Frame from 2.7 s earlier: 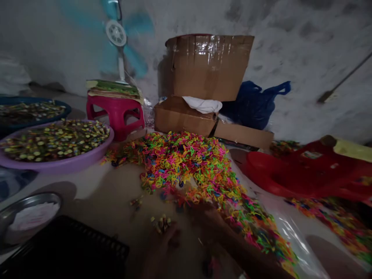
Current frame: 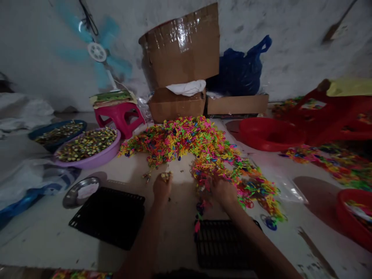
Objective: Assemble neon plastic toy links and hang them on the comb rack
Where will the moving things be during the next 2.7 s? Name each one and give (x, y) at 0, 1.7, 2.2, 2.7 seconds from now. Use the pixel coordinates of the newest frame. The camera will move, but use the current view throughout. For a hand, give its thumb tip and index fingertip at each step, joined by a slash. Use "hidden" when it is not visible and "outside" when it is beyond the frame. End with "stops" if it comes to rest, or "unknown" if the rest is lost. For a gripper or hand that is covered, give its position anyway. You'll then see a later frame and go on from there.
bunch of yellow-tipped sticks: (166, 177) (163, 190) (159, 194) (154, 200)
right hand: (209, 178)/(209, 181) (182, 158)/(182, 159) (181, 172)/(183, 181) unknown

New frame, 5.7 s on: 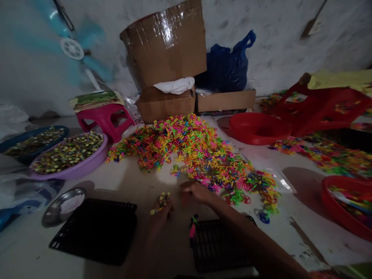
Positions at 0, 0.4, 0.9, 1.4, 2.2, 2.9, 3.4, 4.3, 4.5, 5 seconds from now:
bunch of yellow-tipped sticks: (162, 201) (170, 204) (173, 205) (177, 210) (157, 180) (178, 199) (184, 209) (152, 210) (159, 204) (181, 205)
pink, yellow and blue link cluster: hidden hidden hidden hidden hidden hidden hidden hidden (182, 215) (179, 189)
left hand: (172, 199)/(170, 203) (180, 202)/(178, 206) (186, 202)/(184, 207) (191, 211)/(187, 216) (167, 173)/(166, 175) (191, 196)/(189, 190) (194, 207)/(195, 208) (167, 215)/(167, 207) (171, 208)/(172, 202) (194, 214)/(192, 210)
right hand: (183, 194)/(181, 195) (187, 190)/(187, 190) (188, 188)/(188, 187) (188, 195)/(189, 191) (201, 185)/(197, 182) (196, 182)/(196, 177) (194, 189)/(193, 188) outside (188, 233)/(180, 225) (183, 188)/(176, 182)

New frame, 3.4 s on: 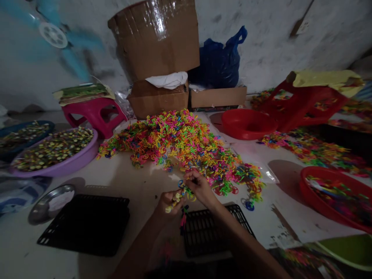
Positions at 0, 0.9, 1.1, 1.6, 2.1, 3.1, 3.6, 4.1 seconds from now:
bunch of yellow-tipped sticks: (175, 200) (145, 203) (152, 197) (173, 196) (176, 202) (176, 197) hidden hidden
pink, yellow and blue link cluster: hidden hidden (172, 205) (170, 181) (175, 178) (179, 185) (186, 181) hidden
left hand: (185, 198)/(186, 199) (159, 207)/(160, 199) (163, 200)/(165, 195) (184, 204)/(183, 201) (178, 189)/(180, 195) (177, 192)/(180, 190) (184, 192)/(185, 180) unknown
right hand: (185, 181)/(184, 180) (158, 271)/(156, 270) (178, 221)/(170, 215) (174, 180)/(168, 175) (176, 177)/(173, 174) (182, 179)/(178, 176) (189, 172)/(184, 169) (194, 183)/(188, 175)

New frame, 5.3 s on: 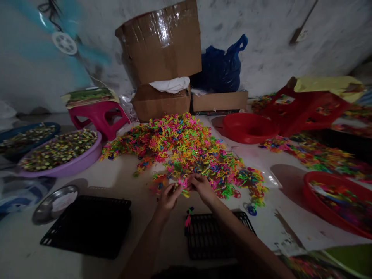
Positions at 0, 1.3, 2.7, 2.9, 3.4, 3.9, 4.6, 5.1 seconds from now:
pink, yellow and blue link cluster: (183, 184) (181, 191) (191, 188) (188, 189) (186, 192) hidden hidden (188, 196)
left hand: (182, 186)/(182, 187) (186, 196)/(185, 198) (184, 192)/(183, 188) (185, 193)/(183, 189) (183, 193)/(181, 188) (178, 191)/(175, 186) (168, 188)/(166, 185) (186, 191)/(187, 188)
right hand: (189, 177)/(187, 182) (188, 185)/(189, 192) (199, 177)/(201, 183) (190, 184)/(193, 192) (189, 186)/(192, 194) (206, 173)/(206, 177) (200, 171)/(200, 179) (185, 185)/(190, 191)

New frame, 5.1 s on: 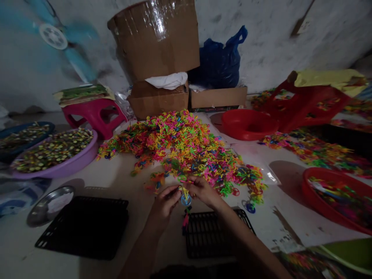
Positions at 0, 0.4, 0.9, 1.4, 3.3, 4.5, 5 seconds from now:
pink, yellow and blue link cluster: (185, 195) (186, 200) (201, 231) (202, 239) (182, 225) stops
left hand: (182, 191)/(184, 187) (182, 194)/(185, 194) (195, 222)/(196, 223) (197, 221)/(191, 220) (180, 225)/(179, 221) stops
right hand: (182, 185)/(187, 190) (183, 189)/(191, 195) (187, 213)/(196, 215) (206, 237)/(197, 224) (261, 200)/(264, 201) (271, 226)/(271, 226) (267, 205)/(268, 210)

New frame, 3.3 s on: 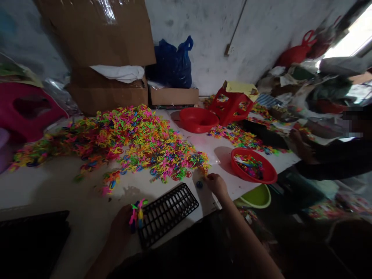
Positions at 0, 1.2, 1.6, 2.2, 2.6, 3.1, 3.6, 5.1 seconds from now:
yellow and green link cluster: hidden hidden (207, 177) (212, 194) (198, 205) (197, 194) (180, 209) (177, 217)
left hand: (137, 216)/(136, 213) (137, 217)/(136, 211) (140, 215)/(138, 211) (173, 231)/(170, 218) (200, 203)/(197, 204) (201, 202)/(195, 196) (178, 209)/(182, 204) (177, 227)/(177, 217)
right hand: (206, 176)/(208, 177) (211, 193)/(212, 194) (209, 179)/(211, 183) (215, 193)/(209, 195) (204, 206)/(197, 207) (201, 191)/(201, 197) (186, 209)/(184, 212) (177, 216)/(173, 218)

